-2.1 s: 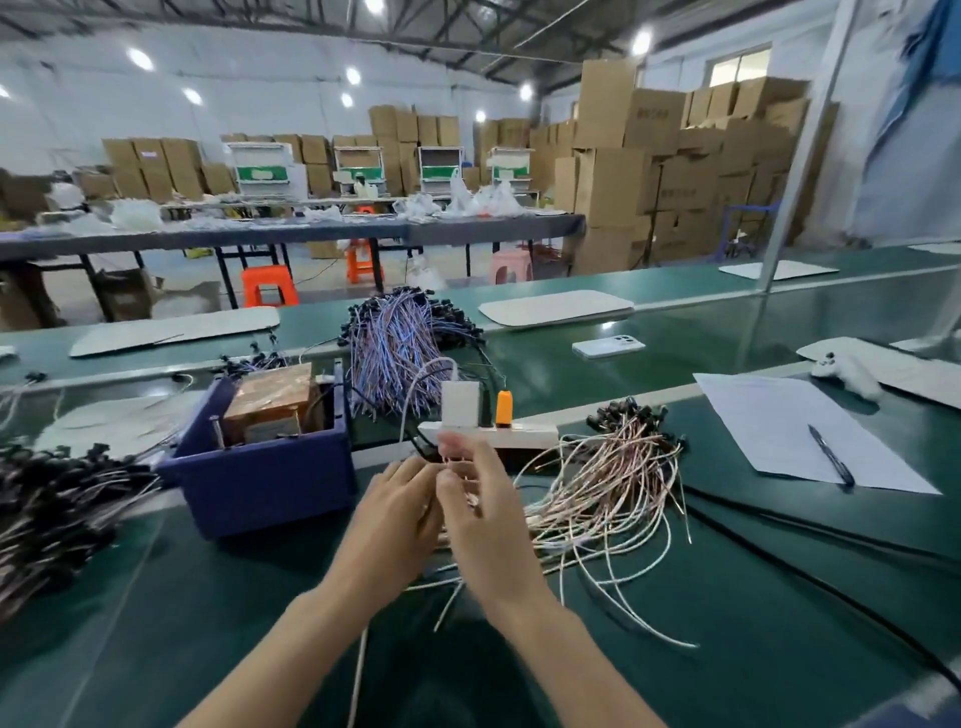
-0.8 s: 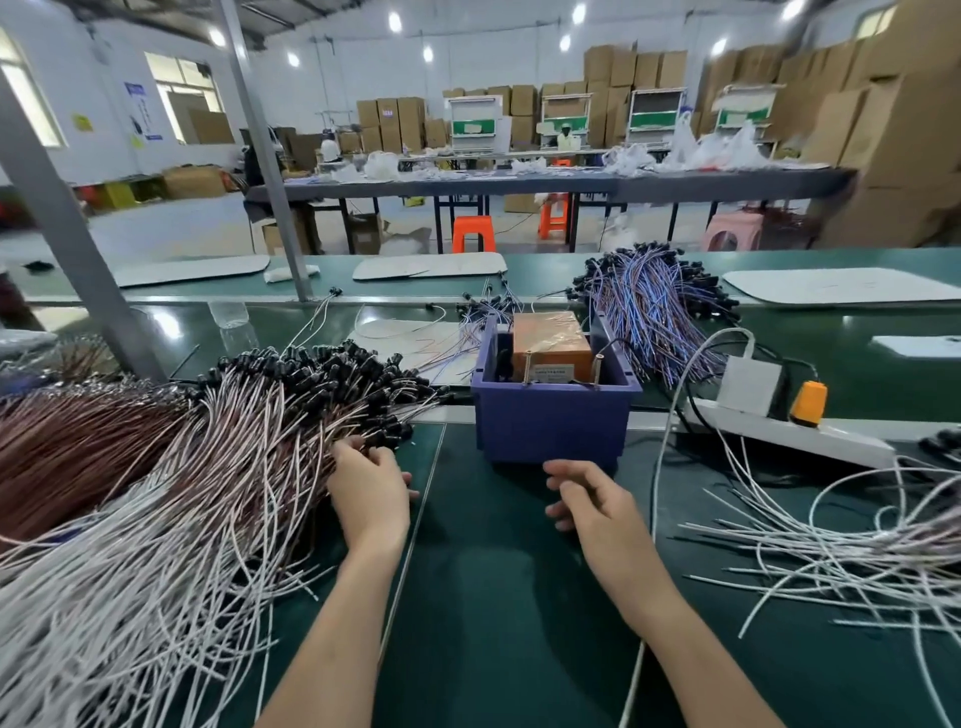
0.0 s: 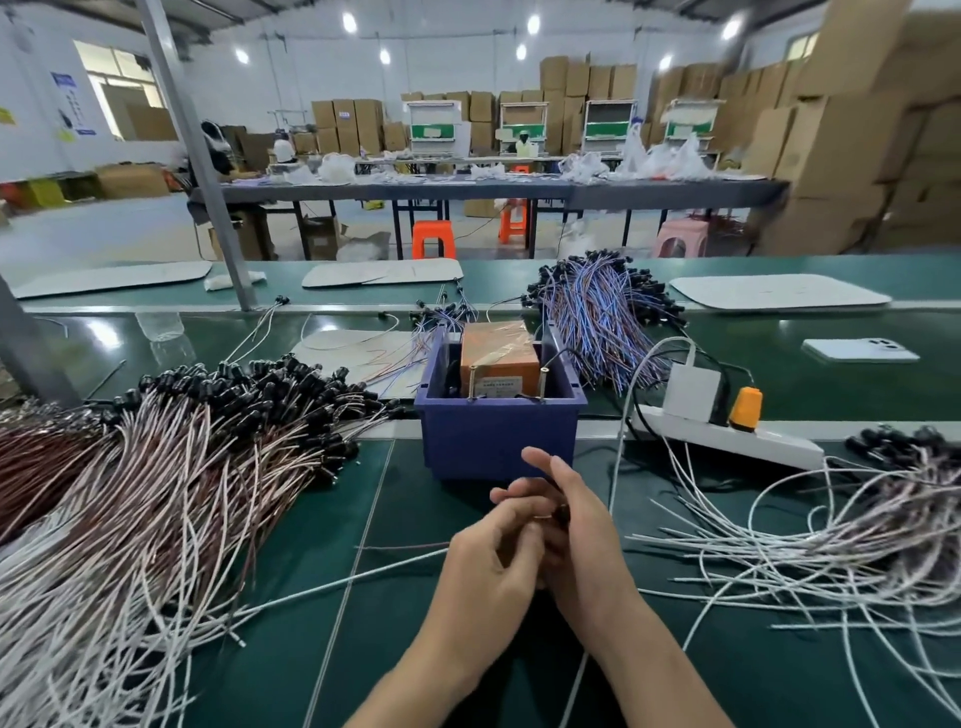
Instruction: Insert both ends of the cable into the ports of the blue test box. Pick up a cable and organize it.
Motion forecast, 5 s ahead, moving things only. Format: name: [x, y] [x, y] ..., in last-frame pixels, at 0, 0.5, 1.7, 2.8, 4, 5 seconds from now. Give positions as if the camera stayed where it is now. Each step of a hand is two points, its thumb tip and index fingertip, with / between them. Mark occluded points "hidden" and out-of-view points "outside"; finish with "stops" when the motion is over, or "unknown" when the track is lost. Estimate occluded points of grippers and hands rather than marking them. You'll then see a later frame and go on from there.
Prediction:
white and brown cable with black bulb socket: [428, 555] [445, 502] [465, 493] [471, 570] [490, 564] [490, 568]
left hand: [532, 526]/[559, 508] [477, 494]/[496, 480] [464, 477]/[479, 455] [349, 480]/[367, 451] [422, 430]/[426, 399] [427, 434]/[435, 406]
right hand: [548, 459]/[515, 454] [602, 467]/[593, 442] [481, 518]/[472, 496] [523, 490]/[506, 477] [558, 441]/[555, 420] [551, 441]/[548, 418]

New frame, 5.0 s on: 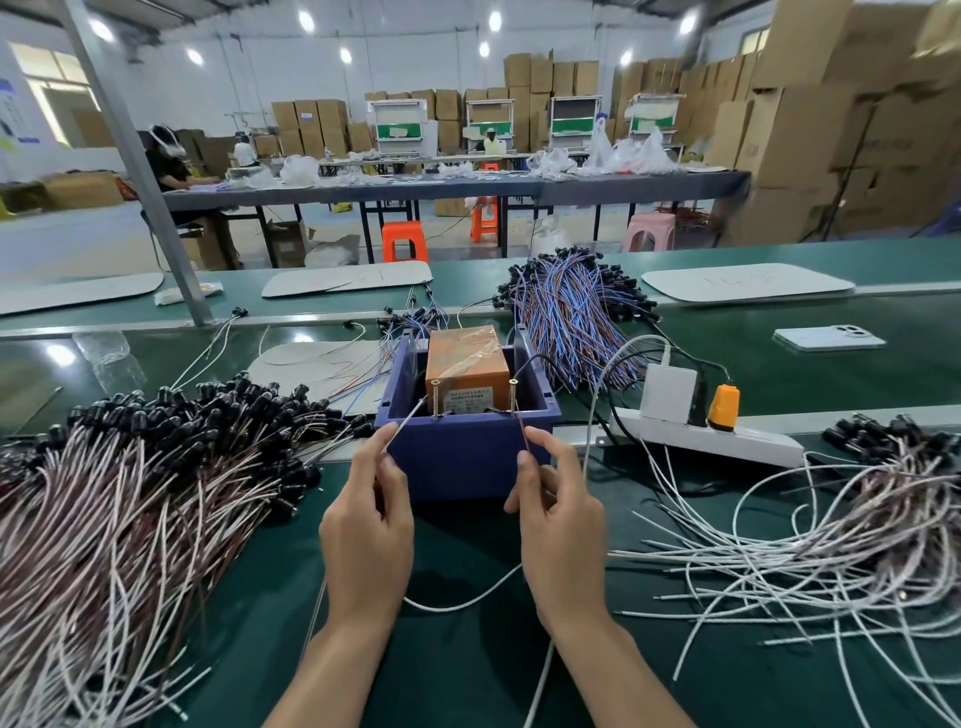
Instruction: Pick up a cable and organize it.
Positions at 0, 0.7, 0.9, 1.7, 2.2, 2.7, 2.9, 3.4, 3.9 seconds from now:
white and brown cable with black bulb socket: [463, 605] [462, 606] [462, 607] [463, 605] [459, 602] [506, 589] [535, 579] [823, 495] hidden
left hand: [387, 460]/[396, 427] [386, 462]/[398, 430] [388, 462]/[399, 430] [386, 462]/[396, 431] [362, 459]/[375, 434] [441, 485]/[434, 420] [628, 566]/[639, 506] [838, 513]/[811, 504] [887, 471]/[855, 475]
right hand: [523, 459]/[519, 432] [527, 464]/[521, 434] [523, 461]/[519, 434] [526, 463]/[520, 433] [525, 460]/[519, 435] [623, 454]/[597, 438] [711, 442]/[659, 434] outside outside

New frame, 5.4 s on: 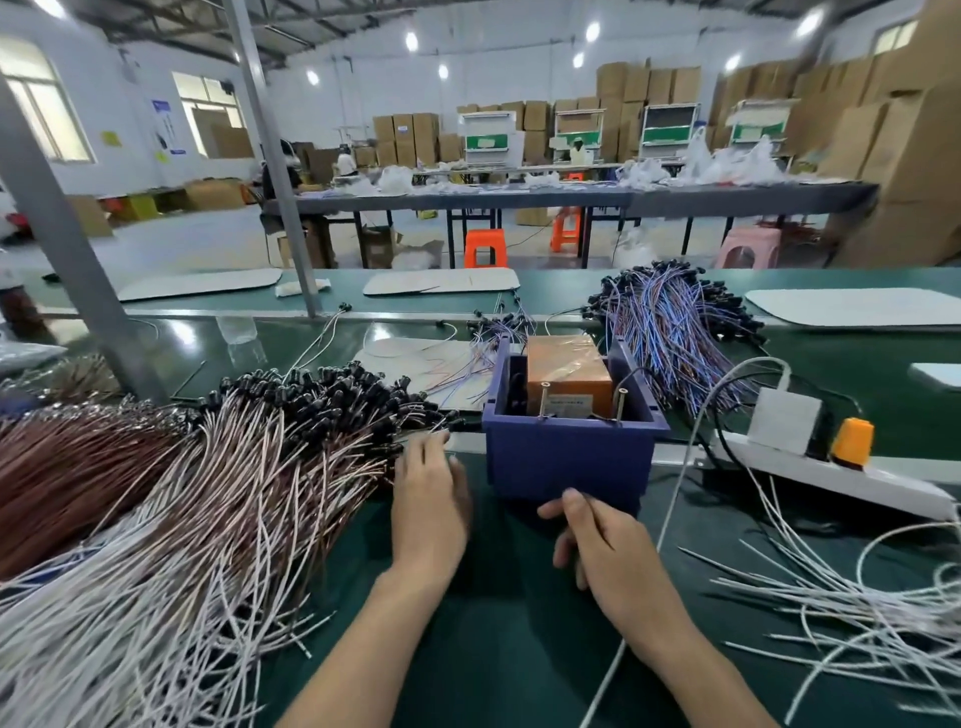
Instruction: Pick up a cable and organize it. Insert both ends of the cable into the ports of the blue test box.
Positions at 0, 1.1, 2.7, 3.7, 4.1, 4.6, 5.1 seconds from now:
white and brown cable with black bulb socket: hidden [391, 477] [624, 569] [628, 606] [603, 626] [600, 641] [630, 620]
left hand: [445, 457]/[441, 429] [463, 475]/[462, 470] [536, 465]/[550, 477] [590, 521]/[602, 526] [571, 517]/[575, 523] [571, 511]/[535, 551] [563, 507]/[600, 553]
right hand: [572, 489]/[540, 516] [586, 483]/[551, 504] [607, 514]/[597, 493] [587, 513]/[559, 511] [561, 517]/[536, 493] [554, 535]/[542, 538] [605, 489]/[583, 510]

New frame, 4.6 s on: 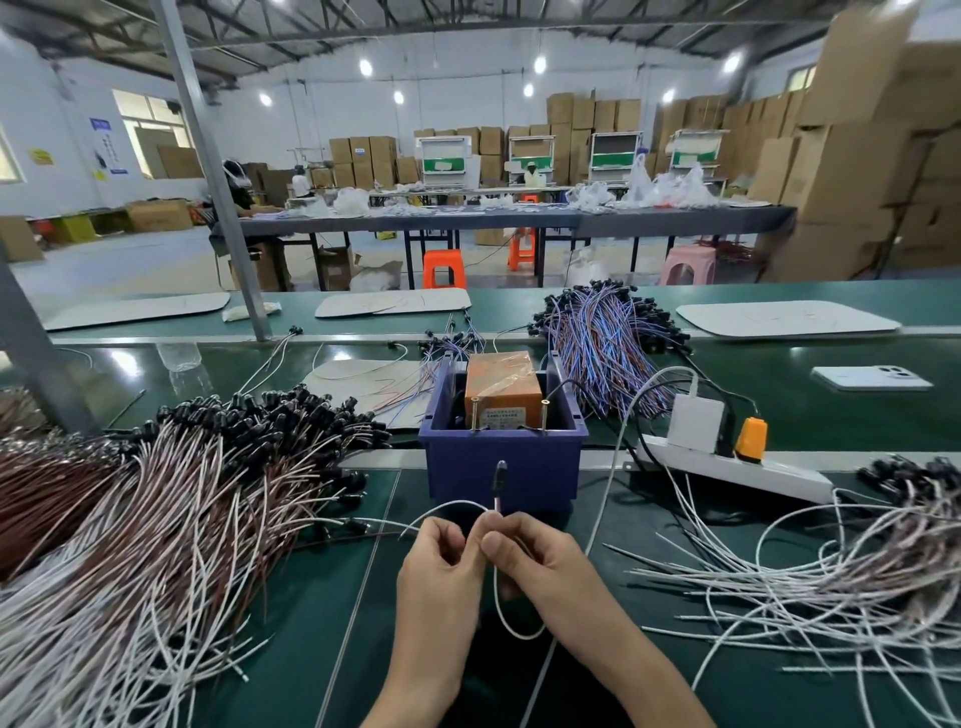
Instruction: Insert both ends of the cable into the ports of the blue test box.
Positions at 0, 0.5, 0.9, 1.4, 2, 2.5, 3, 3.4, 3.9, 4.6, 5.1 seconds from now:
white and brown cable with black bulb socket: [522, 633] [546, 610] [548, 621] [542, 612] [478, 500] [500, 596] [547, 627] [528, 650] [522, 698] [516, 659] [493, 630]
left hand: [495, 514]/[467, 556] [492, 512]/[529, 554] [506, 522]/[533, 530] [473, 514]/[491, 512] [384, 494]/[401, 482] [400, 506]/[429, 501] [500, 570]/[531, 605] [498, 546]/[537, 545] [492, 529]/[532, 518] [429, 508]/[453, 484] [386, 494]/[399, 486]
right hand: [479, 538]/[470, 542] [525, 492]/[505, 513] [508, 505]/[504, 548] [502, 512]/[477, 530] [613, 471]/[601, 468] [661, 484]/[680, 551] [675, 506]/[689, 544] [661, 499]/[679, 538] [570, 480]/[550, 469] [555, 495]/[543, 491] [565, 495]/[559, 494]

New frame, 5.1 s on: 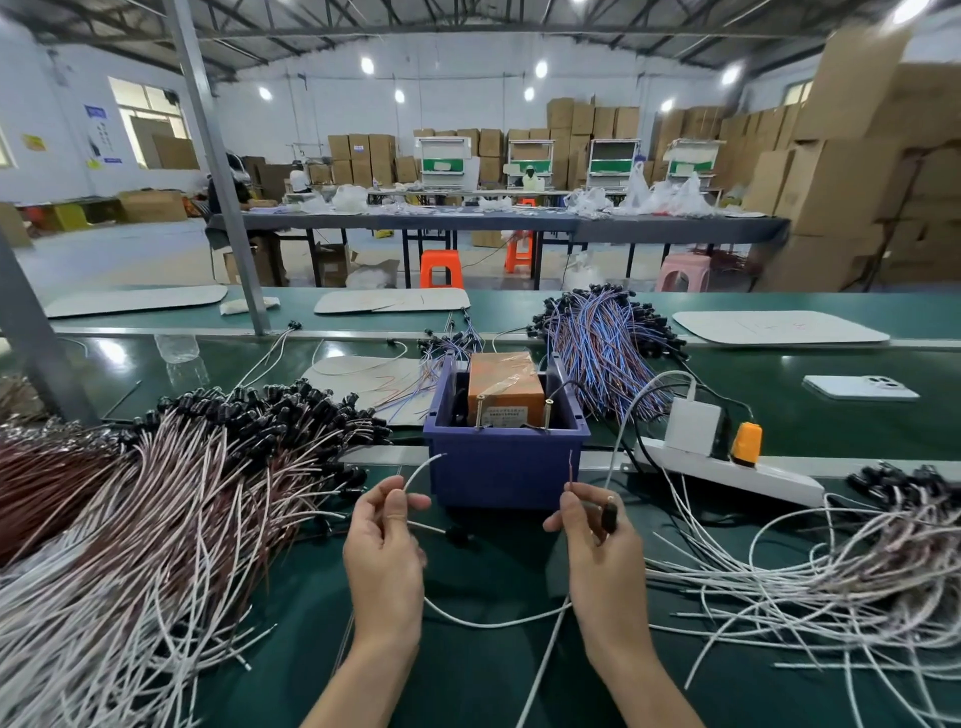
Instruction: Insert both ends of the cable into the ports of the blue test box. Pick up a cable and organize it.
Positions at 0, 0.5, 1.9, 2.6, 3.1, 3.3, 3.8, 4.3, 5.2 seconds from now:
white and brown cable with black bulb socket: [495, 624] [502, 615] [510, 586] [506, 592] [506, 589] [507, 588] [521, 615] [671, 585] hidden
left hand: [391, 488]/[405, 481] [410, 472]/[426, 476] [443, 450]/[455, 457] [446, 453]/[454, 455] [441, 452]/[451, 456] [426, 453]/[438, 456] [414, 501]/[365, 463] [705, 548]/[719, 509] [871, 501]/[856, 476]
right hand: [568, 493]/[562, 492] [569, 464]/[570, 452] [556, 456]/[552, 449] [554, 463]/[544, 466] [554, 458]/[548, 453] [559, 453]/[551, 454] [599, 484]/[567, 490] [795, 440]/[706, 448] [914, 527]/[939, 489]

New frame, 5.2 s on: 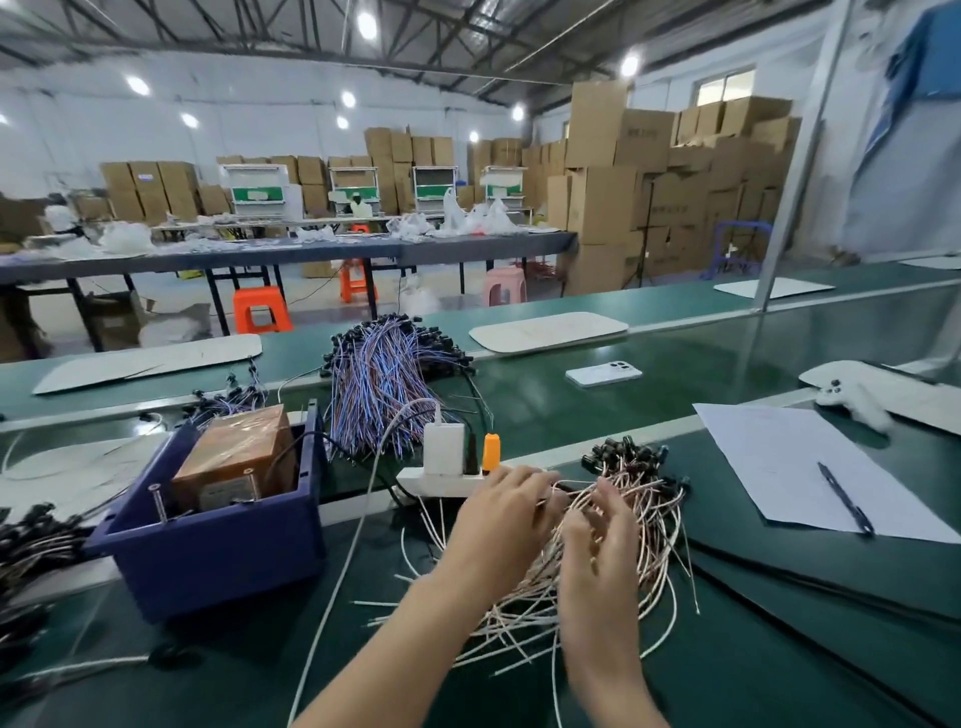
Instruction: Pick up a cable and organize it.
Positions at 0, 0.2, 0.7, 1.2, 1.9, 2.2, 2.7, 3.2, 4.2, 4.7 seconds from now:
white and brown cable with black bulb socket: [38, 674] [38, 674] [38, 674] [26, 686] [137, 702] [193, 678] [203, 629] [214, 649] [220, 628] [182, 681]
left hand: [558, 489]/[555, 467] [428, 525]/[441, 506] [45, 689]/[67, 647] outside/[82, 674] [185, 685]/[205, 641] [164, 690]/[190, 675] [87, 666]/[106, 628] [108, 663]/[133, 630] [86, 653]/[125, 648] outside/[6, 642]
right hand: [571, 510]/[589, 470] [455, 533]/[456, 493] [112, 679]/[110, 636] [189, 628]/[164, 617] [232, 576]/[206, 555] [360, 536]/[346, 512] [222, 605]/[182, 597] [120, 667]/[112, 670] [133, 659]/[137, 619] [258, 573]/[247, 554]

